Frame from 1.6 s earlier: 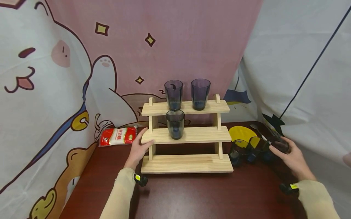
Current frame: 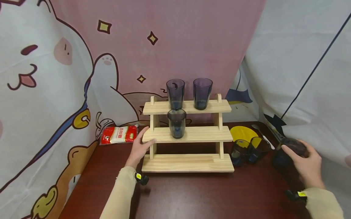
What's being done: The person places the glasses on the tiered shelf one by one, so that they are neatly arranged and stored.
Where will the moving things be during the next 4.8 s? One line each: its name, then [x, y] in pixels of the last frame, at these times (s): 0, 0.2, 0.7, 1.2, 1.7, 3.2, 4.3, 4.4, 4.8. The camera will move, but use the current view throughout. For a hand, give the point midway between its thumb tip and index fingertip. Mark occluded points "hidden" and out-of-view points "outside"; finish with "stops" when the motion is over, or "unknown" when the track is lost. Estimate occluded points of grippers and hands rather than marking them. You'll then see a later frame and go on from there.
dark gray translucent glass: [288, 153] [291, 150] [287, 139] [268, 131] [243, 127] [210, 124] [204, 123] stops
right hand: [295, 144] [298, 141] [292, 131] [272, 122] [246, 118] [213, 114] [206, 113] stops

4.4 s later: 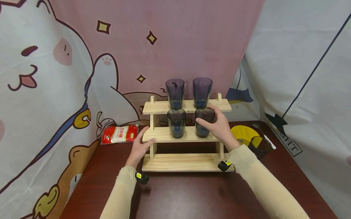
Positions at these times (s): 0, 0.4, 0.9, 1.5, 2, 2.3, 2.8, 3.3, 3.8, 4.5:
right hand: [206, 112] [205, 112] [206, 113] [224, 115] [249, 126] [262, 131] [266, 141] [265, 142] stops

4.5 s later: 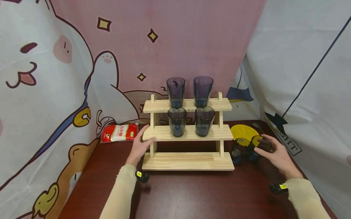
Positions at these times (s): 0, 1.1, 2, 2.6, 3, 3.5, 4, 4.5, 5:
dark gray translucent glass: [258, 148] [264, 155] [251, 159] [227, 154] [215, 153] [199, 154] [191, 152] [186, 152] [181, 153]
right hand: [263, 142] [269, 147] [254, 151] [229, 148] [216, 147] [200, 149] [192, 147] [187, 147] [181, 148]

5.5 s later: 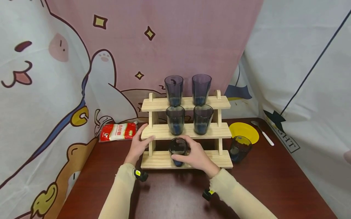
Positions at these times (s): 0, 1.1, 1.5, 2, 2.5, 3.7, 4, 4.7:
right hand: [178, 146] [178, 147] [186, 148] [204, 150] [232, 143] [248, 141] [245, 142] [244, 143]

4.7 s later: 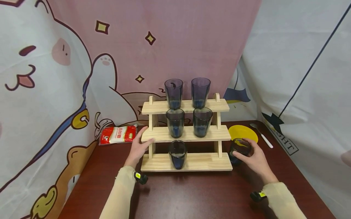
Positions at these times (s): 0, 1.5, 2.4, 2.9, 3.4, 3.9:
dark gray translucent glass: [240, 151] [236, 151] [218, 155] [211, 155] [208, 154] [206, 154]
right hand: [243, 145] [240, 145] [220, 149] [213, 149] [210, 148] [208, 149]

